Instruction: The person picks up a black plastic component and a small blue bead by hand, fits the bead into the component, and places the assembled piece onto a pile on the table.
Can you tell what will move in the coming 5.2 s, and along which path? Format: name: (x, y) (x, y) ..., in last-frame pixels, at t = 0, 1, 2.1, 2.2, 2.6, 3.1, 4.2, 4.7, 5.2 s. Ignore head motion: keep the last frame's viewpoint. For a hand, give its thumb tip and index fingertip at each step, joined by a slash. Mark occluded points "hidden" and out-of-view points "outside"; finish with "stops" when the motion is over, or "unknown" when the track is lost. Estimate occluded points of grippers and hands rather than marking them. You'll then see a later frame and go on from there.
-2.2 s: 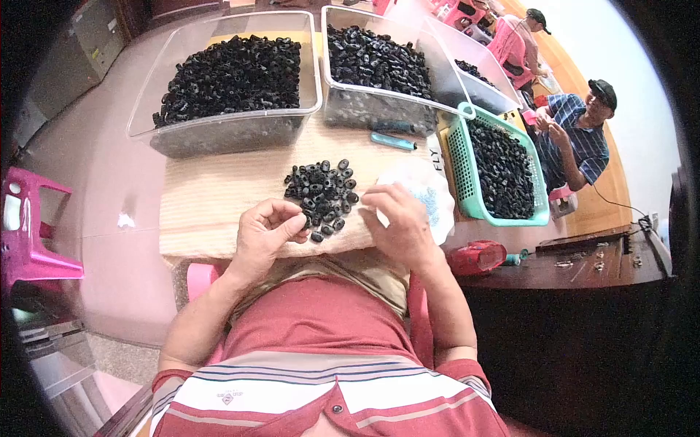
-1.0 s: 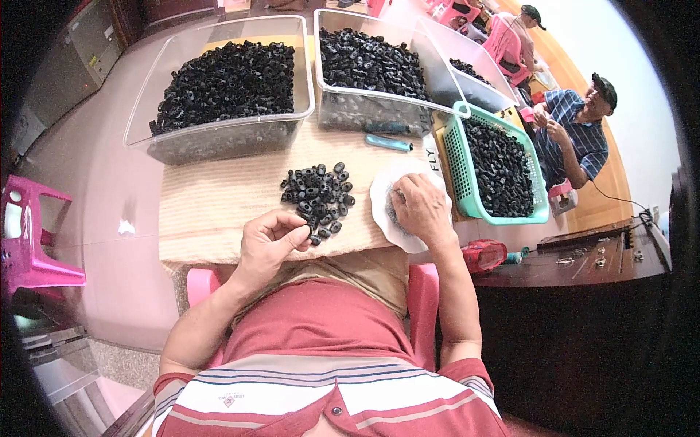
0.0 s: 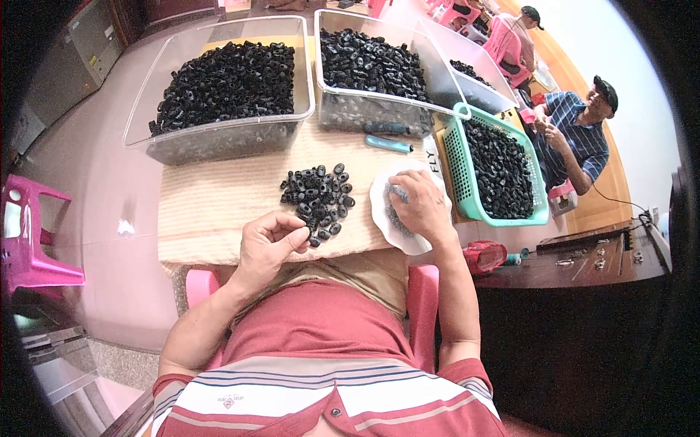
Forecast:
black plastic component: (307, 238) (311, 239) (322, 239) (323, 243) (326, 249) (315, 229) (282, 203) (284, 205) (294, 214)
small blue bead: hidden (397, 192) (337, 236) (330, 242) (328, 244) hidden hidden hidden (316, 194)
left hand: (303, 232)/(304, 227) (306, 233)/(306, 228) (320, 248)/(320, 235) (320, 248)/(321, 237) (324, 255)/(324, 244) (314, 240)/(308, 224) (277, 207)/(269, 199) (284, 212)/(276, 202) (296, 222)/(289, 212)
right hand: (395, 195)/(395, 182) (402, 195)/(401, 189) (341, 241)/(344, 236) (334, 246)/(338, 239) (332, 256)/(330, 245) (327, 229)/(322, 215) (299, 185)/(292, 178) (311, 191)/(305, 180) (320, 202)/(317, 193)

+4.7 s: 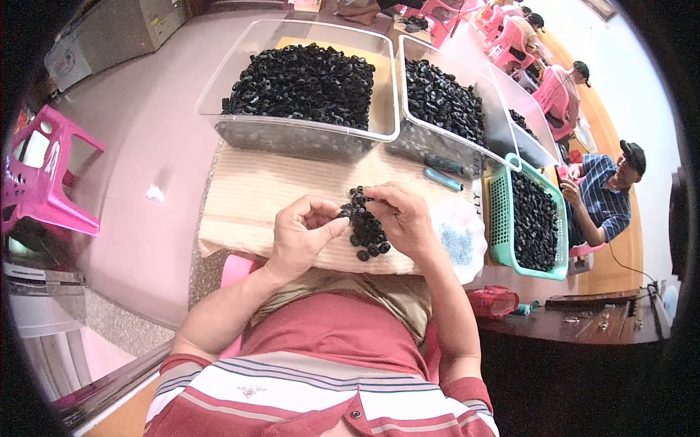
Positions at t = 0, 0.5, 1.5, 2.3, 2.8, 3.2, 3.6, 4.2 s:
black plastic component: (343, 215) (351, 226) (356, 233) (361, 238) (362, 240) (363, 243) (363, 250) (364, 244)
small blue bead: hidden (375, 211) (376, 218) (366, 234) (365, 237) (366, 241) hidden hidden
left hand: (343, 222)/(337, 210) (351, 233)/(346, 222) (356, 238)/(350, 230) (359, 245)/(357, 237) (358, 248)/(357, 237) (358, 249)/(357, 239) stops
right hand: (371, 207)/(368, 196) (377, 220)/(377, 211) (379, 226)/(379, 215) (370, 242)/(371, 230) (369, 246)/(371, 237) (371, 248)/(373, 241) (367, 257)/(371, 250) (370, 248)/(371, 238)

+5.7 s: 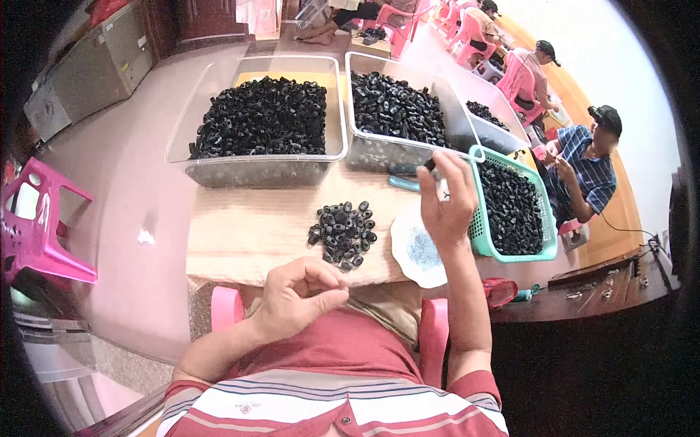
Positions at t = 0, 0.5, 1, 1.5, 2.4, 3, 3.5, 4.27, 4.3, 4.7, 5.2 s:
left hand: (343, 297)/(335, 285) outside outside (347, 259)/(348, 248) (333, 276)/(338, 269) (332, 274)/(341, 262) (329, 272)/(333, 262) (330, 276)/(329, 265) (329, 276)/(328, 264) (327, 270)/(324, 260) (336, 276)/(334, 270)
right hand: (423, 169)/(437, 155) (438, 159)/(442, 149) (432, 223)/(435, 216) (440, 245)/(445, 237) (414, 256)/(419, 249) (420, 258)/(420, 247) (413, 244)/(407, 237) (419, 244)/(420, 238) (419, 243)/(422, 239) (424, 245)/(424, 238) (424, 246)/(426, 240)

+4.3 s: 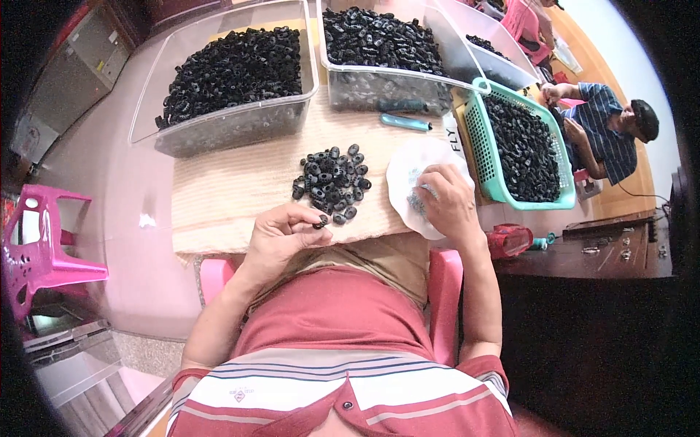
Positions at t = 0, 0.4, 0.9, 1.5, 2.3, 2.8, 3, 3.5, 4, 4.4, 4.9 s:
left hand: (320, 234)/(316, 222) (316, 229)/(312, 216) (328, 234)/(325, 227) (397, 204)/(396, 197) (425, 192)/(420, 185) (425, 192)/(419, 187) (423, 194)/(418, 188) (423, 187)/(420, 184) (425, 193)/(424, 192) stops
right hand: (422, 189)/(425, 184) (428, 190)/(427, 183) (428, 192)/(429, 185) (426, 196)/(428, 188) (427, 194)/(428, 188) (430, 197)/(431, 190) (429, 197)/(430, 191) (431, 196)/(435, 191) (432, 196)/(435, 192) (440, 185)/(437, 184) (433, 188)/(431, 186)

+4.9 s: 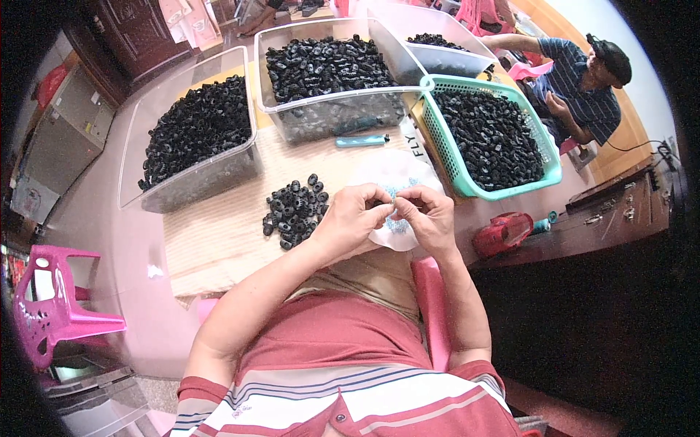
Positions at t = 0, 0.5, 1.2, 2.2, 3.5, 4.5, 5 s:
small blue bead: (394, 201) (393, 200) (393, 198) (398, 194) (395, 196) (385, 205) (380, 209)
left hand: (390, 208)/(388, 209) (387, 208)/(385, 205) (390, 204)/(392, 202) (384, 201)/(385, 193) (391, 198)/(390, 196) (377, 201)/(380, 207) (361, 222)/(367, 210)
right hand: (398, 200)/(396, 198) (398, 206)/(398, 200) (398, 206)/(400, 199) (401, 203)/(401, 197) (395, 201)/(391, 201) (383, 215)/(386, 199) (384, 214)/(386, 204)

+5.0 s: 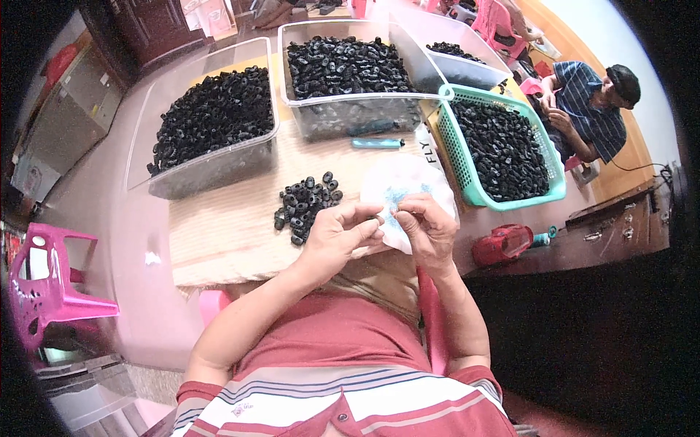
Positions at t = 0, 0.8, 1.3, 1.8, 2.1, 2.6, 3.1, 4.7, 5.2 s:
black plastic component: hidden hidden (366, 227) (369, 230) (372, 231) (367, 243) (346, 254) (332, 233) (332, 236)
small blue bead: (394, 211) (378, 224) (378, 225) (372, 227) hidden hidden hidden (332, 227) (333, 230)
left hand: (376, 222)/(381, 211) (373, 237)/(375, 227) (362, 227)/(362, 218) (358, 223)/(361, 219) (360, 227)/(362, 224) (360, 243)/(359, 237) (345, 260)/(342, 250) (332, 244)/(328, 234) (333, 243)/(328, 235)
right hand: (397, 216)/(399, 207) (383, 230)/(382, 220) (382, 231)/(383, 223) (372, 236)/(374, 228) (371, 239)/(375, 229) (370, 250)/(364, 233) (341, 227)/(333, 217) (338, 230)/(335, 219) (338, 236)/(336, 226)

